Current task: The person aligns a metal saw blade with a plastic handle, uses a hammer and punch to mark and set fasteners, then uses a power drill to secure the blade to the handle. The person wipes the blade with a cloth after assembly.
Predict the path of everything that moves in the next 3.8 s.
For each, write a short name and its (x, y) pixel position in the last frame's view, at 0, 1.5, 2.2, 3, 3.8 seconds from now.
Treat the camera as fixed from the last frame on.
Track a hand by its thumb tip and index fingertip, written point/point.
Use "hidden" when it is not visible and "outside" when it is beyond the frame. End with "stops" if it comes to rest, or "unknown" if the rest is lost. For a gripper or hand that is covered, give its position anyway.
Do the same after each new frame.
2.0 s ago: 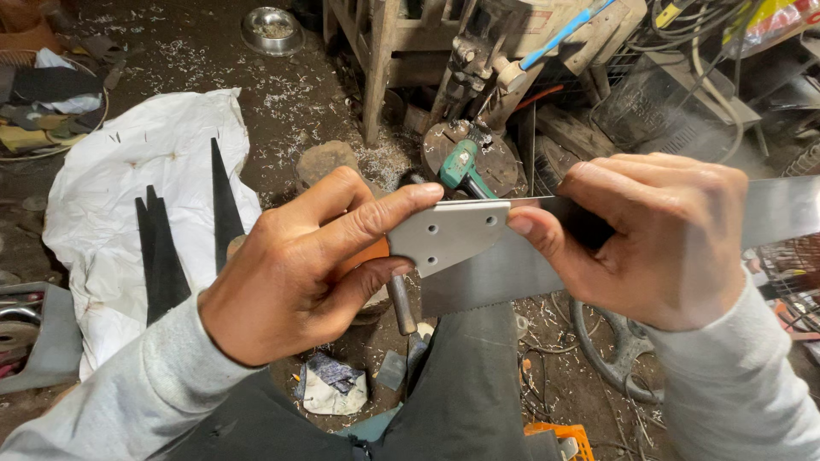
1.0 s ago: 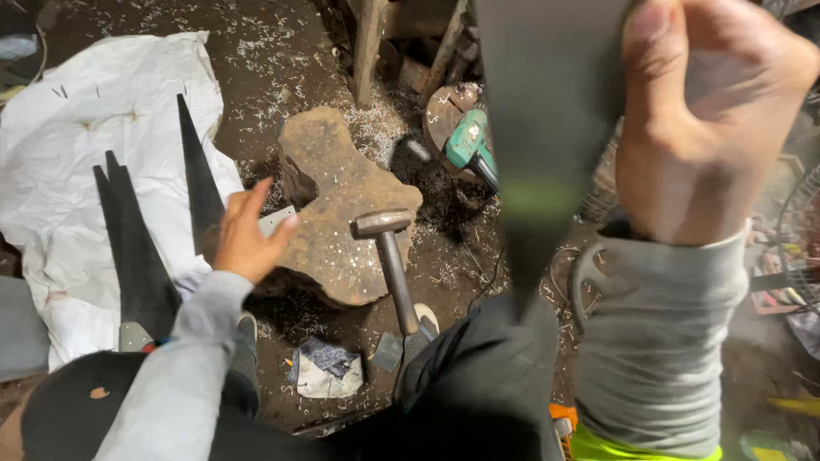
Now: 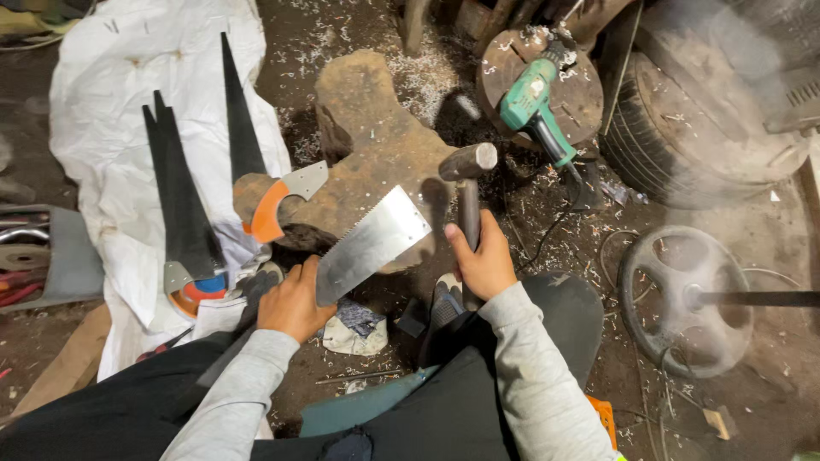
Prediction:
silver saw blade: (331, 278) (300, 290) stops
metal hammer: (469, 195) (441, 214) stops
steel punch: (359, 376) hidden hidden (400, 167) (413, 170)
left hand: (332, 309)/(313, 257) (372, 364)/(375, 365) (399, 363)/(403, 349) (389, 138)/(384, 187) (401, 145)/(396, 191)
right hand: (452, 228)/(463, 227) (441, 231)/(459, 218) (440, 235)/(456, 224) stops

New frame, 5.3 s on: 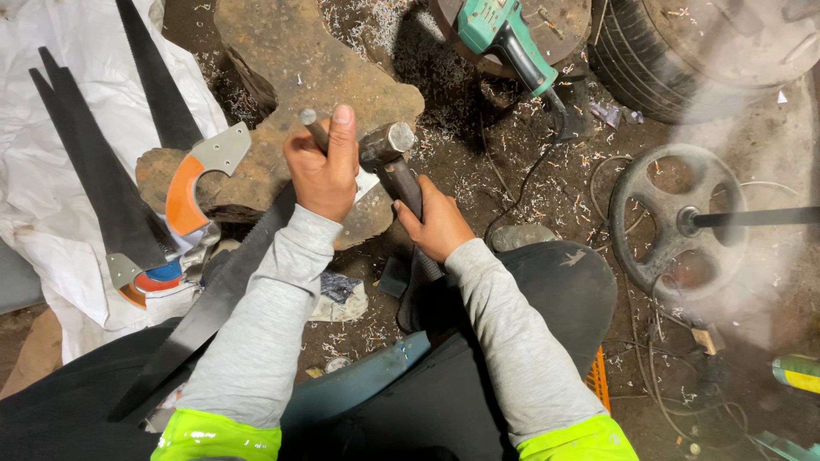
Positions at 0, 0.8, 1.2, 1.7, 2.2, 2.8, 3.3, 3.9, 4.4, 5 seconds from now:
metal hammer: (398, 177) (394, 174) (395, 174) (396, 174) (396, 175) (397, 177) (448, 152) (481, 204) (482, 240) (480, 246)
steel punch: (323, 143) (321, 145) (322, 150) (333, 150) (326, 151) (330, 153) (353, 162) (314, 137) (305, 141) (313, 144)
left hand: (345, 114)/(347, 167) (340, 110)/(343, 160) (342, 114)/(346, 166) (355, 117)/(352, 166) (346, 117)/(348, 166) (349, 120)/(349, 170) (375, 134)/(366, 170) (334, 112)/(344, 153) (324, 117)/(332, 164) (332, 118)/(335, 164)
right hand: (395, 205)/(412, 190) (393, 205)/(410, 187) (393, 204)/(410, 186) (392, 204)/(409, 184) (394, 205)/(412, 183) (394, 205)/(411, 188) (430, 194)/(444, 193) (466, 252)/(484, 252) (472, 278)/(483, 287) (469, 284)/(479, 293)

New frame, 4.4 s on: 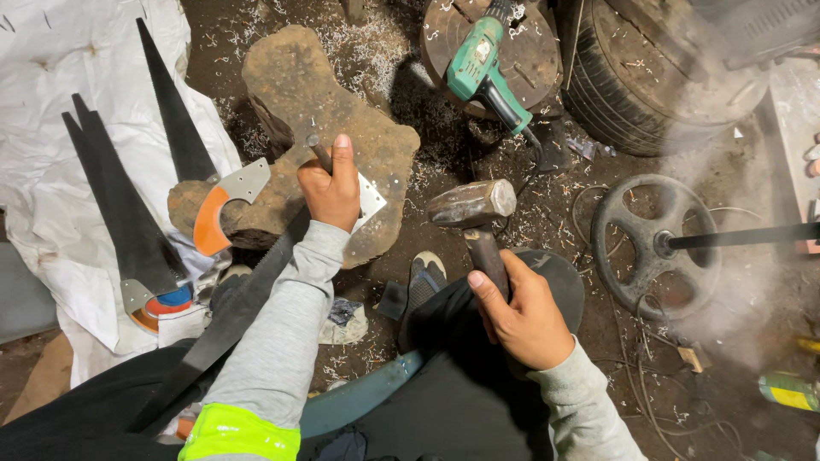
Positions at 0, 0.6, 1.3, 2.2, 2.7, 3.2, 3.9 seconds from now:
metal hammer: (480, 243) (479, 249) (496, 230) (766, 4) (584, 199) (474, 219) (420, 208)
steel punch: (325, 161) (332, 164) (365, 176) (386, 179) (370, 157) (360, 165) (255, 159)
left hand: (343, 141)/(347, 182) (350, 142)/(350, 182) (382, 155)/(371, 192) (399, 170)/(397, 175) (393, 148)/(384, 159) (385, 153)/(367, 187) (275, 138)/(283, 178)
right hand: (473, 276)/(483, 286) (471, 282)/(479, 292) (482, 268)/(487, 267) (624, 146)/(612, 146) (561, 265)/(564, 267) (462, 261)/(472, 264) (417, 233)/(432, 247)

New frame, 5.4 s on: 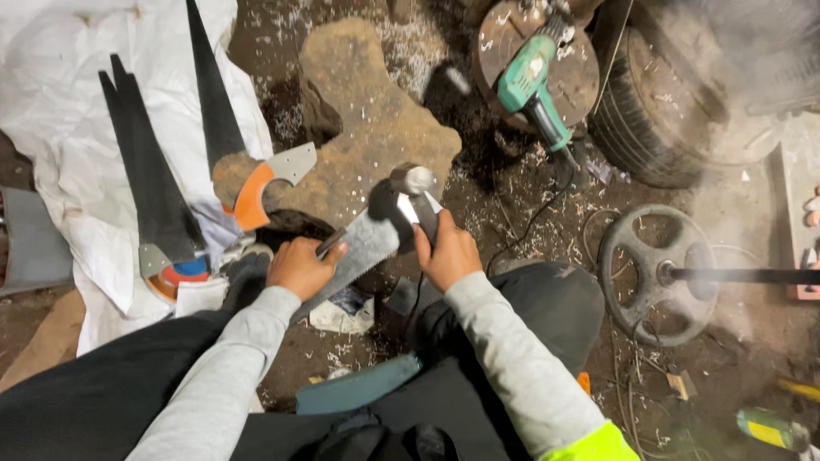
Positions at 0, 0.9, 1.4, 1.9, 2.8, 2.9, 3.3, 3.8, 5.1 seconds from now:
silver saw blade: (340, 260) (333, 265) (302, 248) (439, 261) (661, 171) (611, 212) (546, 337) (525, 362) (589, 420)
orange and grey saw handle: (263, 174) (263, 174) (263, 174) (263, 174) (262, 184) (260, 190) (314, 288) (331, 305) (382, 394)
metal hammer: (418, 205) (410, 204) (438, 188) (416, 204) stops
steel punch: (327, 246) (325, 243) (269, 240) (327, 263) (343, 293) (343, 293) hidden hidden hidden
left hand: (344, 251)/(329, 264) (344, 250)/(324, 261) (287, 239)/(292, 261) (344, 266)/(343, 297) (271, 193)/(248, 170) (272, 193)/(251, 164) (320, 272)/(328, 241) (343, 284)/(357, 252) (388, 405)/(418, 355)
right hand: (416, 230)/(438, 224) (410, 237)/(431, 223) (439, 216)/(455, 188) (453, 267)/(447, 250) (644, 142)/(648, 149) (598, 171)/(615, 184) (450, 292)/(489, 293) (437, 310)/(474, 312) (462, 362)/(538, 371)

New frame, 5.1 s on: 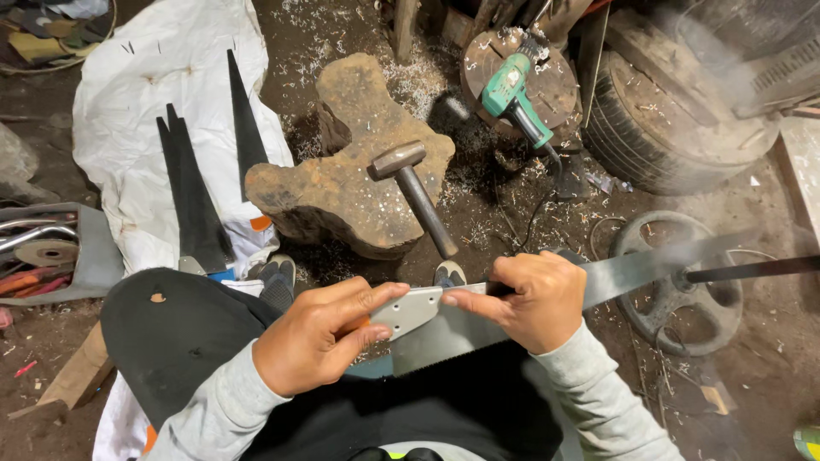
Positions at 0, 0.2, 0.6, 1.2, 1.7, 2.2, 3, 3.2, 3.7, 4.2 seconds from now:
silver saw blade: (538, 297) (539, 297) (538, 297) (550, 294) (554, 293) (550, 284) (548, 284) (552, 288) (549, 285) (568, 273)
orange and grey saw handle: (374, 319) (372, 320) (366, 320) (364, 320) (363, 318) (364, 314) (360, 320) (364, 319) (358, 317) (210, 198)
left hand: (381, 333)/(404, 285) (382, 336)/(403, 286) (374, 334)/(396, 287) (376, 333)/(395, 284) (373, 338)/(399, 285) (377, 335)/(401, 280) (376, 338)/(394, 280) (376, 337)/(396, 281) (376, 336)/(396, 277) (232, 195)/(224, 162)
right hand: (447, 299)/(516, 301) (446, 295)/(510, 298) (441, 293)/(504, 298) (439, 301)/(488, 293) (440, 303)/(503, 292) (439, 292)/(506, 284) (439, 294)/(499, 288) (441, 297)/(503, 291) (438, 296)/(496, 289) (505, 225)/(540, 238)

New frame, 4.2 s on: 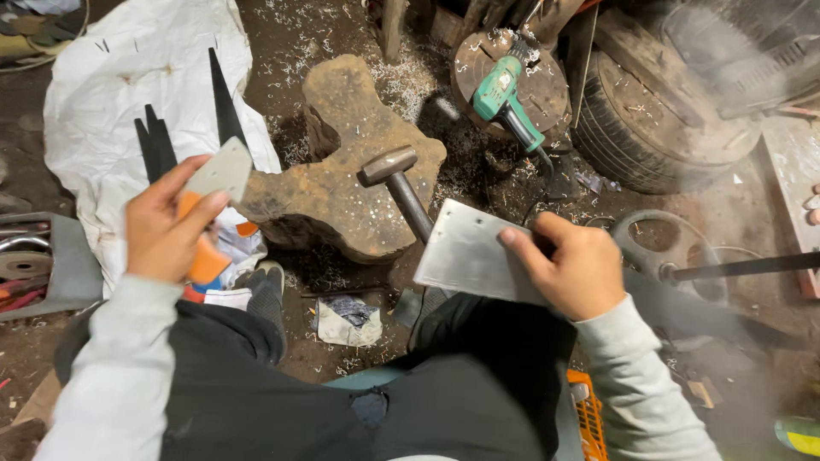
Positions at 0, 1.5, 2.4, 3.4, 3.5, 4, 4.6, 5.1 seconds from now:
silver saw blade: (570, 282) (331, 179) (305, 247) stops
orange and grey saw handle: (199, 205) (244, 173) stops
metal hammer: (402, 192) (406, 181) (416, 200) (421, 192) (421, 191) (416, 205) (417, 201) (417, 197)
steel punch: (341, 292) hidden hidden hidden (420, 311) (350, 151) (356, 148) (371, 153)
left hand: (221, 202)/(212, 167) (329, 250)/(285, 186) (353, 274)/(342, 250) (400, 307)/(397, 295) (413, 321)/(405, 317) (360, 134)/(364, 177) (370, 136)/(370, 177) (386, 143)/(382, 184)
right hand: (506, 233)/(541, 245) (416, 211)/(431, 195) (428, 229)/(446, 220) (431, 223)/(442, 219) (429, 223)/(439, 218) (422, 232)/(432, 225) stops

